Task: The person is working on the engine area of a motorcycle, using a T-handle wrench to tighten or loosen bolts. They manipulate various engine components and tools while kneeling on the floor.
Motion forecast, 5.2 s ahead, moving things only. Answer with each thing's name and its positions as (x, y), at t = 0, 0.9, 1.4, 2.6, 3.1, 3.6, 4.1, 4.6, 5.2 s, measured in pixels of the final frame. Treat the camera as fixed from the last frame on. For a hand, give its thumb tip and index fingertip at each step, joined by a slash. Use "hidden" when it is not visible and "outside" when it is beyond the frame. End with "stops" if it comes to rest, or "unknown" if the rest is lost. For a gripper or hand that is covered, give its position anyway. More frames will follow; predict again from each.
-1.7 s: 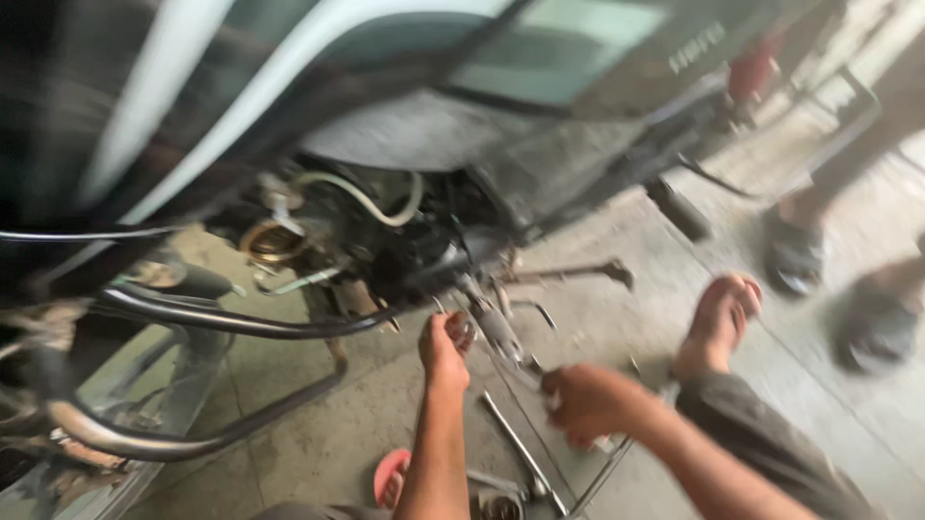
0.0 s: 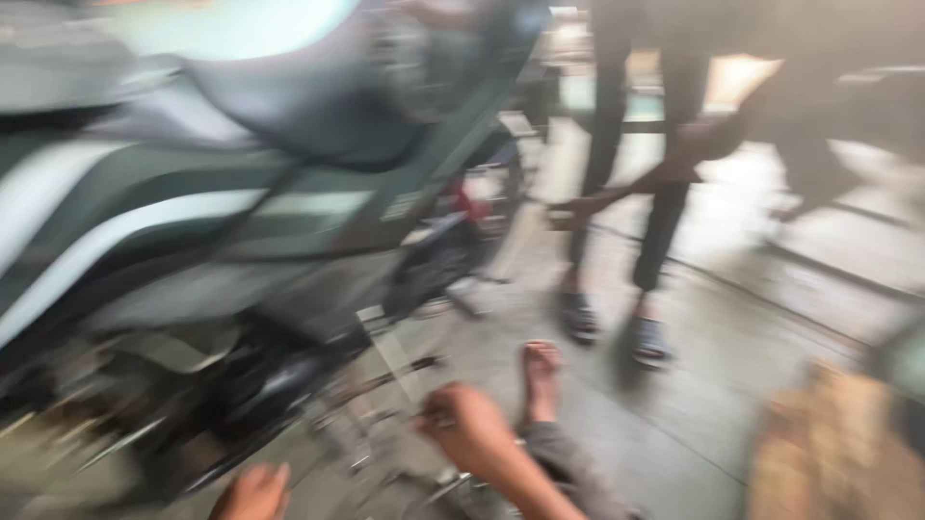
steel T-handle wrench: (397, 368) (389, 424) (347, 399) (321, 387) outside outside outside stops
right hand: (420, 421)/(430, 413) (385, 469)/(379, 454) (358, 454)/(352, 414) (338, 445)/(331, 402) (354, 483)/(359, 468) (339, 440)/(349, 432) (337, 402)/(343, 410) (321, 369)/(326, 386) (302, 366)/(348, 370)

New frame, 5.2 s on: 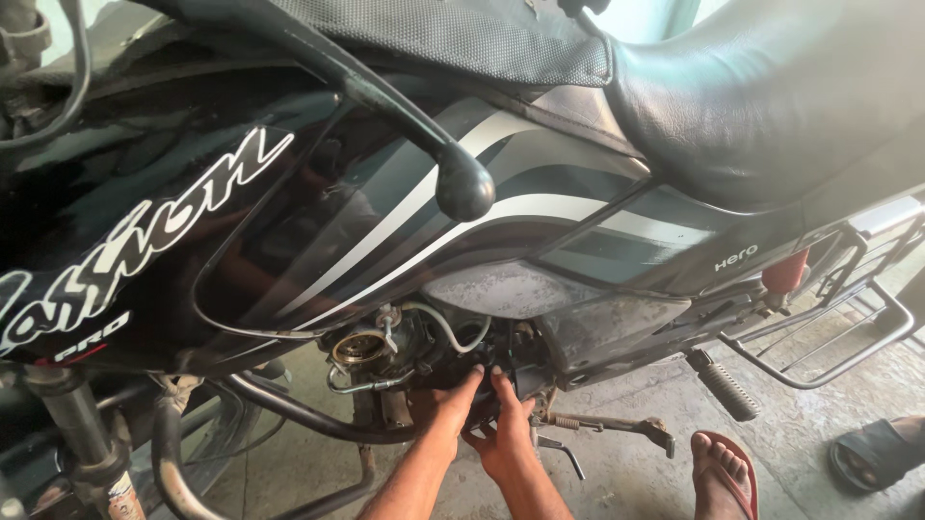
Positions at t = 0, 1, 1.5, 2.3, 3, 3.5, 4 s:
left hand: (484, 369)/(443, 381) (487, 364)/(432, 384) (486, 365)/(425, 389) (488, 365)/(431, 389) (485, 367)/(426, 385) (483, 367)/(421, 391) (450, 354)/(417, 352)
right hand: (498, 372)/(524, 389) (494, 366)/(525, 387) (495, 371)/(518, 387) (496, 372)/(513, 386) (496, 374)/(518, 390) (493, 373)/(503, 379) (466, 385)/(480, 385)

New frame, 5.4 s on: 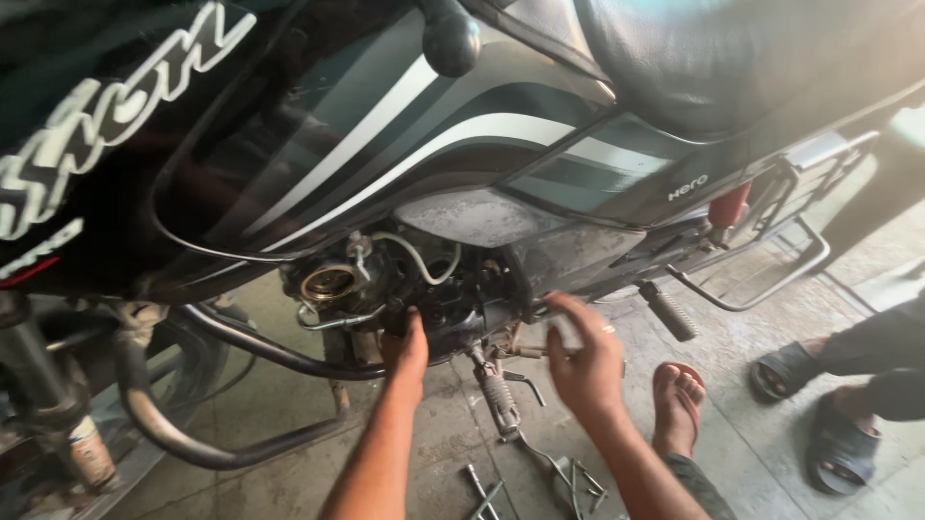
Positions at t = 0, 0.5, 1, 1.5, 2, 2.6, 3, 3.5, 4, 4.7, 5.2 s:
left hand: (413, 310)/(402, 315) (397, 309)/(374, 325) (392, 329)/(421, 342) (395, 333)/(435, 326) (396, 326)/(430, 317) (386, 323)/(414, 306) (407, 318)/(431, 303) (395, 331)/(428, 306) (394, 339)/(430, 321) stops
right hand: (553, 327)/(552, 300) (540, 323)/(533, 302) (474, 352)/(471, 326) (451, 342)/(461, 302) (471, 353)/(462, 298) (451, 359)/(442, 305) (428, 344)/(444, 299) (430, 321)/(462, 300) (430, 319)/(451, 306) stops

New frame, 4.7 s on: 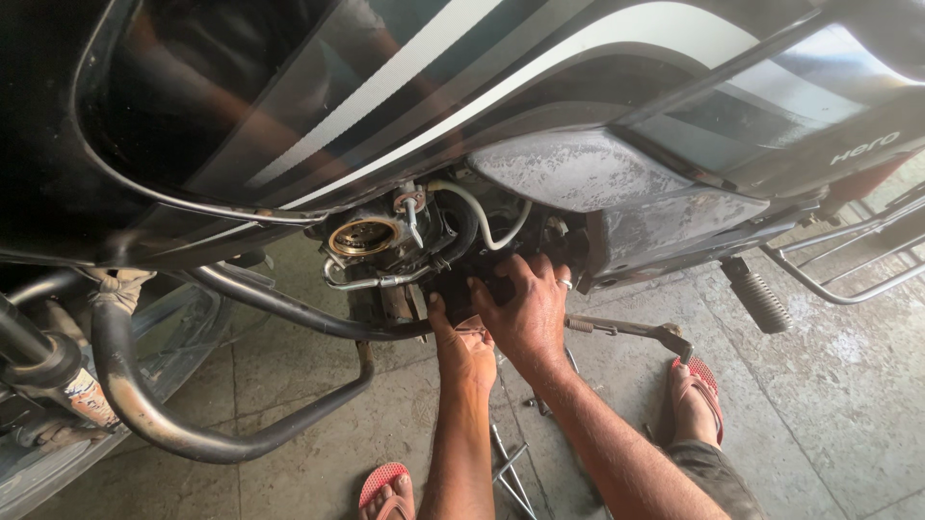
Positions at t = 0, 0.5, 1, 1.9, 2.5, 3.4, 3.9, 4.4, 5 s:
left hand: (428, 298)/(470, 282) (428, 304)/(464, 287) (434, 298)/(475, 290) (436, 304)/(451, 294) (482, 287)/(429, 301) (510, 290)/(443, 313) (514, 279)/(468, 293) (508, 274)/(430, 296) (504, 272)/(435, 291)
right hand: (476, 287)/(503, 274) (478, 291)/(503, 278) (513, 318)/(522, 278) (534, 285)/(559, 303) (541, 293)/(571, 305) (523, 287)/(559, 311) (526, 281)/(563, 302) (524, 278)/(555, 312) (521, 278)/(535, 296)

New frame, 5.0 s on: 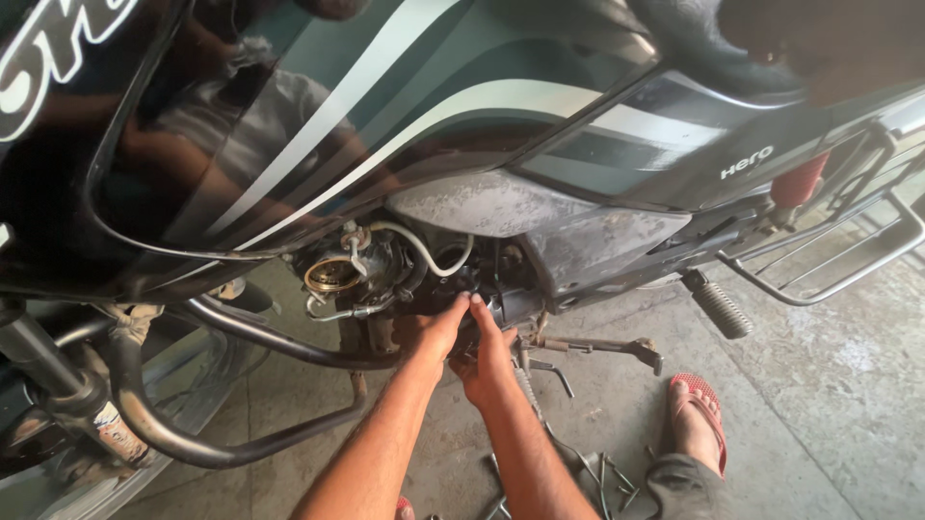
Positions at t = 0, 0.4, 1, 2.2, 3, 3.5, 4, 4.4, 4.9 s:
steel T-handle wrench: (494, 510) (494, 510) (494, 510) (494, 510) outside (516, 512) (594, 464) outside (622, 462)
left hand: (467, 295)/(413, 319) (470, 299)/(442, 321) (469, 299)/(443, 308) (468, 300)/(430, 316) (490, 461)/(476, 411) (493, 451)/(480, 412) (488, 439)/(485, 404) (504, 452)/(502, 419) (560, 377)/(570, 362)
right hand: (476, 299)/(503, 316) (480, 308)/(495, 315) (478, 310)/(494, 313) (475, 314)/(480, 322) outside outside (588, 451)/(581, 443) (725, 476)/(681, 455) (638, 442)/(615, 420)

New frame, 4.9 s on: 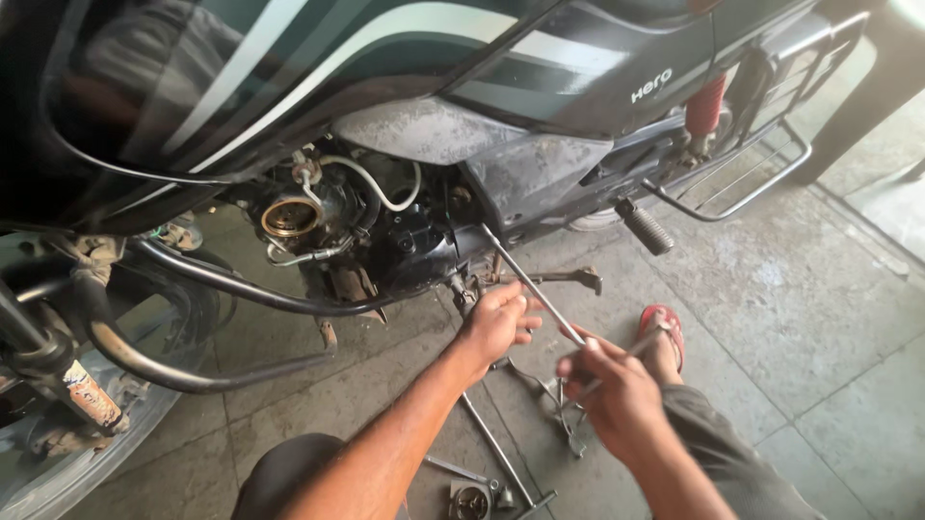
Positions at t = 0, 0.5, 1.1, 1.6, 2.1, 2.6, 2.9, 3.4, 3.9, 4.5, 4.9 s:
steel T-handle wrench: (546, 303) (528, 289) (513, 274) (523, 279) (540, 278) (534, 278) (533, 279) (533, 283) (544, 277) (508, 270) (541, 266)
left hand: (517, 298)/(527, 285) (532, 290)/(529, 289) (621, 310)/(596, 327) (502, 313)/(521, 324) (535, 276)/(545, 281) (519, 270)/(534, 267) (516, 268)/(532, 264) (514, 266)/(529, 259) (521, 260)/(533, 254) (483, 254)/(496, 248) (500, 250)/(513, 246)
right hand: (587, 336)/(568, 324) (552, 313)/(530, 302) (531, 323)/(522, 304) (543, 335)/(543, 284) (599, 373)/(614, 322) (591, 388)/(576, 380) (578, 379)/(566, 351) (599, 389)/(580, 354) (598, 379)/(586, 364) (586, 349)/(573, 322) (599, 361)/(598, 355)

